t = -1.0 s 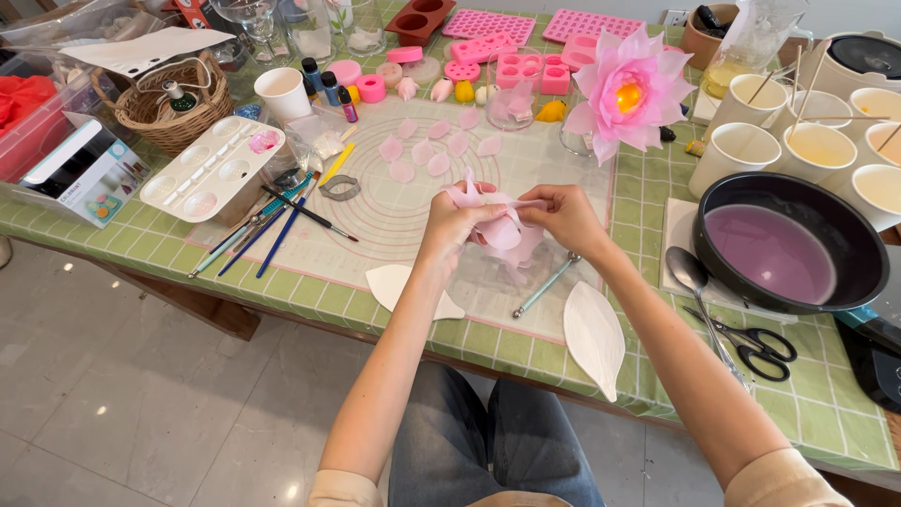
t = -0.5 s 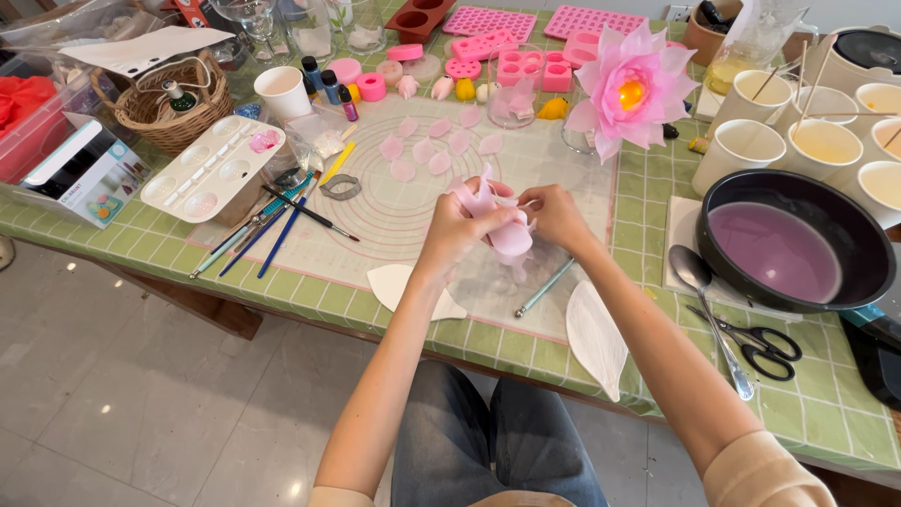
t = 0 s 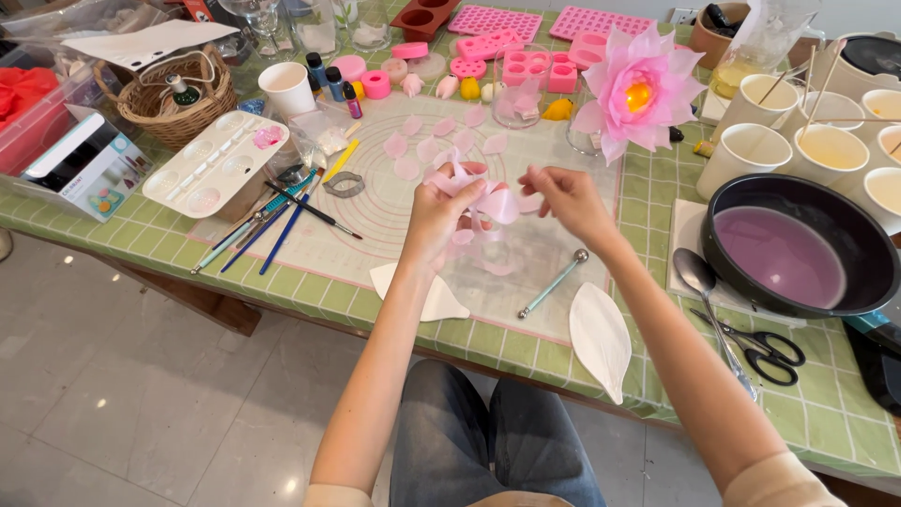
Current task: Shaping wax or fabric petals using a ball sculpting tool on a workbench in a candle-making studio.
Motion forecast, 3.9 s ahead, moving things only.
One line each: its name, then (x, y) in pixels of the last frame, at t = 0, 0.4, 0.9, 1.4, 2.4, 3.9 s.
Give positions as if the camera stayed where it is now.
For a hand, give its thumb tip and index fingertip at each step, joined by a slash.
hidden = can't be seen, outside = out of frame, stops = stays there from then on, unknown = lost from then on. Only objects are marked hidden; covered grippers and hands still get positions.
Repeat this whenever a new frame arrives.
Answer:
pink wax sheet with cutouts: (470, 194) (467, 193) (452, 161) (473, 153) (800, 170) (844, 249)
pink wax petal: hidden (512, 191) (529, 238) hidden hidden (551, 240)
pink wax petal: hidden hidden hidden hidden (637, 311) (647, 347)
left hand: (483, 179)/(485, 166) (483, 168)/(483, 159) (475, 147)/(466, 123) (480, 132)/(474, 105) (832, 162)/(844, 148) (642, 335)/(626, 324)
right hand: (533, 172)/(522, 184) (522, 180)/(524, 189) (530, 229)/(536, 233) (503, 231)/(491, 215) (657, 310)/(641, 304) (659, 346)/(663, 343)

